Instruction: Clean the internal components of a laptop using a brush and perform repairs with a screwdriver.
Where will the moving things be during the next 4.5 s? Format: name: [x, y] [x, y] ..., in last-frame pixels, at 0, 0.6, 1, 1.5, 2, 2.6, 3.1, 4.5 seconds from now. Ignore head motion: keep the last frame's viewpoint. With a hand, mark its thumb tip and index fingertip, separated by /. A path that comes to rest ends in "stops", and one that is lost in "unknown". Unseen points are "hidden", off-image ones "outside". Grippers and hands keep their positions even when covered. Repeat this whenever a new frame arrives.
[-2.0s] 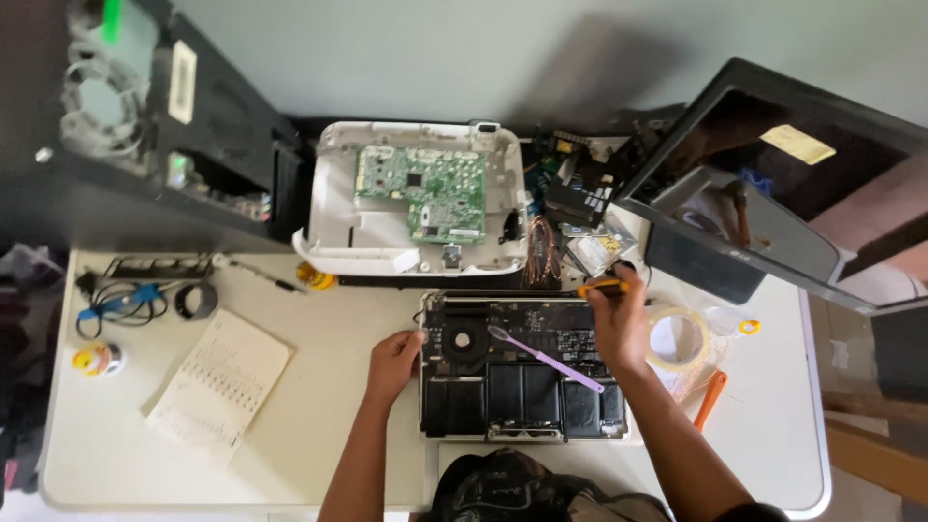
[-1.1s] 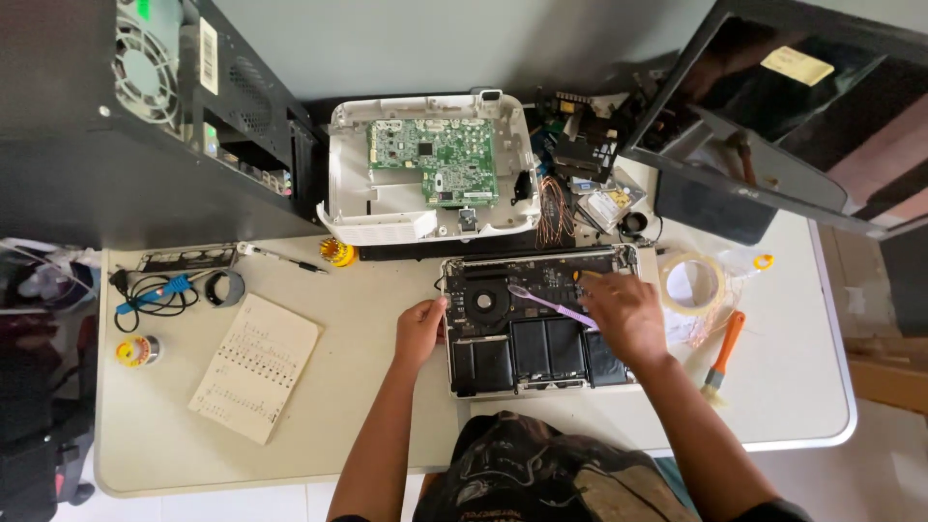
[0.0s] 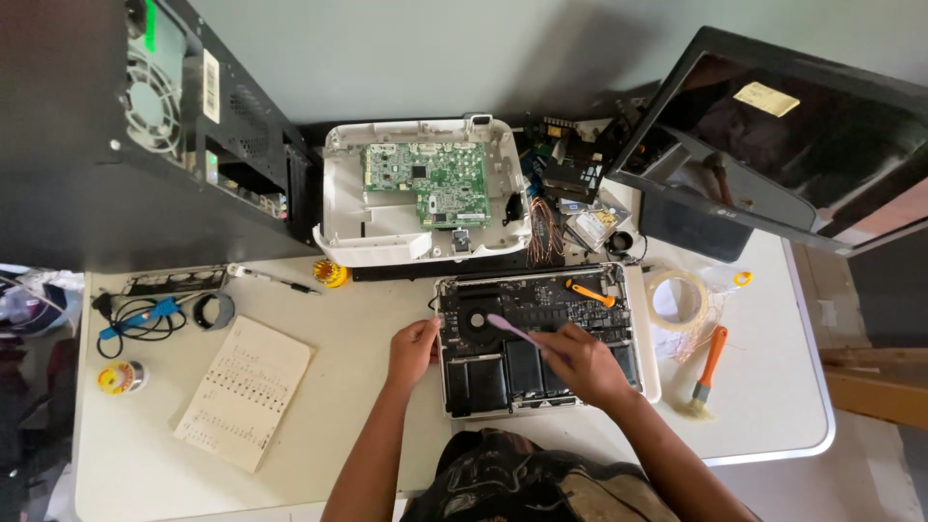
orange and black screwdriver: [587, 291] [570, 292] [569, 318] [547, 311] [539, 308] [523, 321] [507, 318] [509, 319]
purple toothbrush: [531, 341] [538, 343] [559, 301] [574, 311] stops
right hand: [547, 355]/[533, 339] [570, 324]/[564, 305] [568, 337]/[573, 318] [538, 312]/[534, 307] [539, 307]/[531, 306] [507, 327]/[515, 314] [495, 328]/[504, 324] [508, 319]/[506, 325]

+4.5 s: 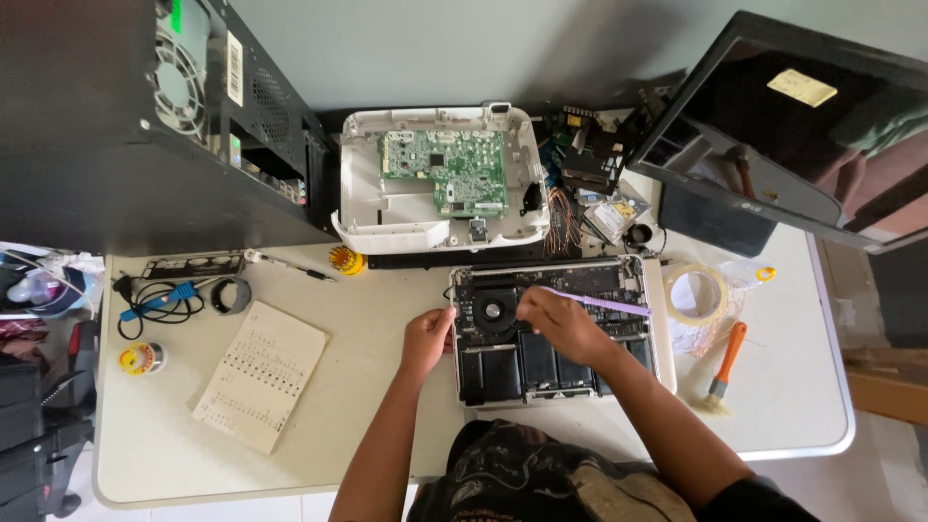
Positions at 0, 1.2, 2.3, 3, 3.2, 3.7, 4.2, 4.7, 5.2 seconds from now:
orange and black screwdriver: [526, 307] [531, 303] [521, 316] [523, 330] [522, 334] [521, 331] [521, 325] [518, 323] [525, 334]
left hand: [453, 309]/[457, 323] [454, 310]/[457, 322] [453, 310]/[457, 319] [451, 310]/[455, 321] [452, 310]/[456, 320] [482, 316]/[459, 326] [485, 313]/[458, 322] [482, 315]/[457, 292] [505, 317]/[505, 329]
right hand: [525, 307]/[522, 314] [521, 320]/[527, 275] [516, 322]/[512, 305] [521, 339]/[516, 326] [518, 345]/[505, 340] [525, 341]/[520, 325] [531, 327]/[517, 317] [520, 328]/[510, 320] [520, 337]/[516, 327]

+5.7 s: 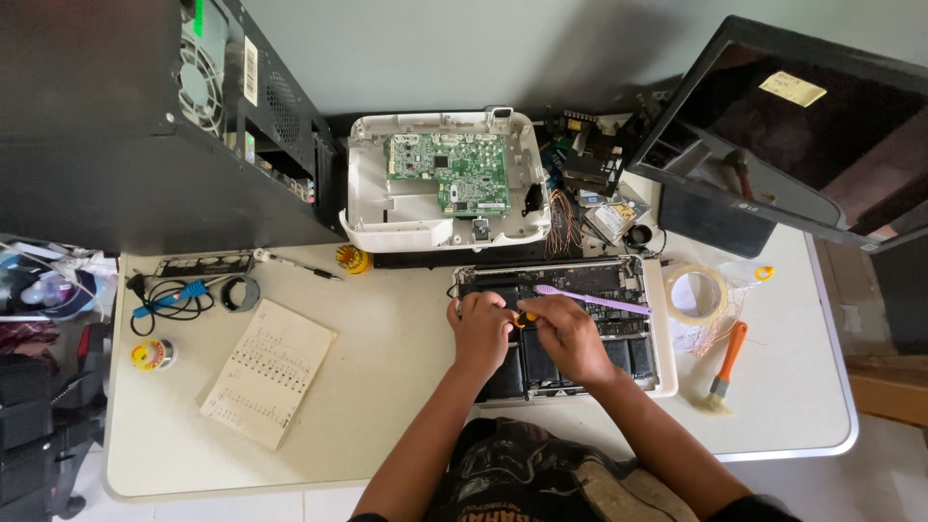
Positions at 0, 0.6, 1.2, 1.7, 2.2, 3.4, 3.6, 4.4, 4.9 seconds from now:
orange and black screwdriver: [526, 319] [524, 340] [535, 314] [535, 315] [533, 316] [524, 314] stops
right hand: [529, 318]/[519, 311] [513, 347]/[514, 328] [532, 323]/[535, 299] [533, 324]/[534, 300] [531, 325]/[533, 302] [520, 317]/[516, 299] [520, 320]/[516, 310] [519, 319]/[516, 311] [525, 313]/[518, 308]

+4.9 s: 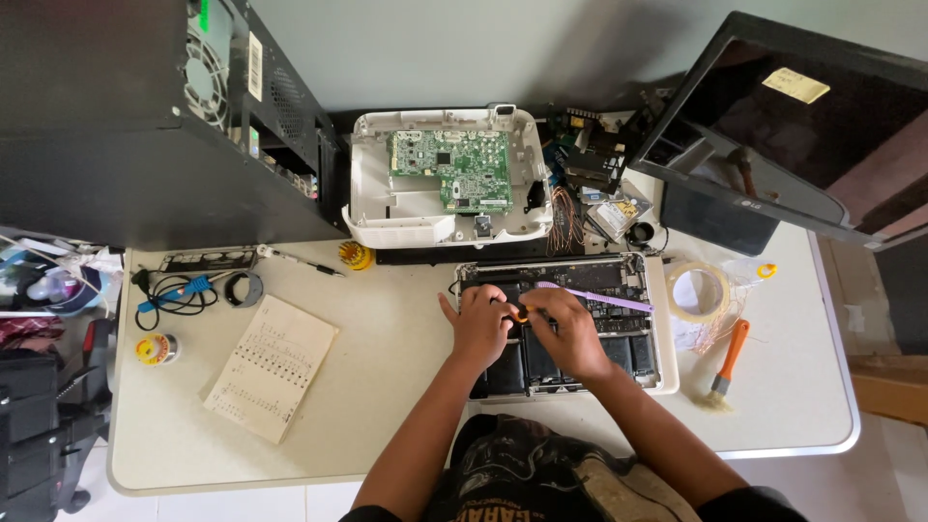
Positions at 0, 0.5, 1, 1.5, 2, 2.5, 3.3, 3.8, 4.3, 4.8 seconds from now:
orange and black screwdriver: [526, 315] [529, 315] [538, 310] [582, 304] [570, 315] [574, 311] [558, 314] [555, 314] [558, 325] [560, 315]
black fan cover plate: [506, 293] [506, 293] [506, 293] [506, 293] [506, 293] [506, 293] [506, 293] [506, 293] [506, 293] [502, 315]
left hand: [504, 322]/[511, 319] [509, 324]/[512, 322] [507, 315]/[511, 320] [467, 294]/[467, 293] [435, 311]/[436, 306] [499, 312]/[489, 287] [475, 320]/[462, 280] [483, 326]/[468, 287] [486, 328]/[477, 278] [490, 330]/[483, 300]
right hand: [527, 312]/[520, 306] [532, 314]/[526, 307] [545, 313]/[546, 300] [596, 303]/[605, 284] [584, 313]/[591, 294] [579, 320]/[593, 304] [580, 316]/[581, 308] [570, 317]/[576, 309] [572, 326]/[577, 317] [580, 321]/[579, 316]

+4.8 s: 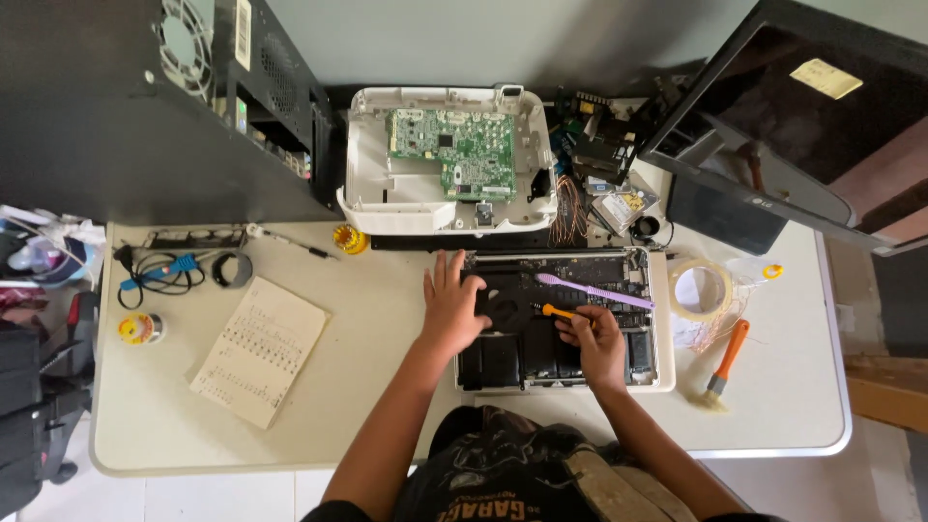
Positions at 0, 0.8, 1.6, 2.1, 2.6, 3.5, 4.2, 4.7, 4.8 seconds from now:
orange and black screwdriver: [561, 313] [561, 334] [553, 326] stops
purple toothbrush: [596, 291] [596, 291] [588, 288] [542, 311] [517, 338] [524, 296] [535, 314] [522, 338] [539, 312]
black fan cover plate: [500, 309] [413, 296] [393, 302] stops
left hand: [488, 324]/[481, 292] [422, 294]/[419, 271] [535, 365]/[546, 331] [484, 320]/[460, 285] stops
right hand: [581, 319]/[579, 313] [573, 326]/[576, 316] [601, 304]/[606, 296] [564, 337]/[550, 321] [537, 358]/[521, 335] [535, 317]/[524, 300] [549, 321]/[542, 315] [541, 342]/[532, 334] [554, 350]/[541, 339]

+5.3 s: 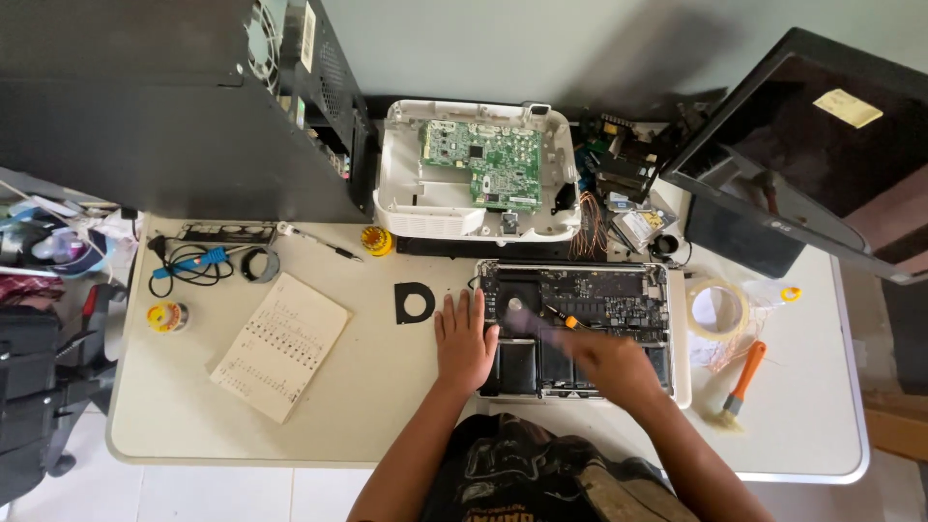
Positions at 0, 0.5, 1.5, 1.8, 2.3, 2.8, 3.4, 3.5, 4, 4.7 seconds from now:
purple toothbrush: [551, 334] [546, 314] [545, 338] [553, 347] [554, 328] [529, 335] [527, 341] [540, 326] [540, 336] [560, 358]
right hand: [566, 355]/[553, 347] [561, 332]/[560, 337] [560, 344]/[549, 335] [566, 348]/[557, 345] [570, 345]/[558, 333] [548, 347]/[534, 330] [549, 347]/[531, 332] [552, 344]/[536, 327] [558, 345]/[542, 331] [577, 361]/[555, 348]

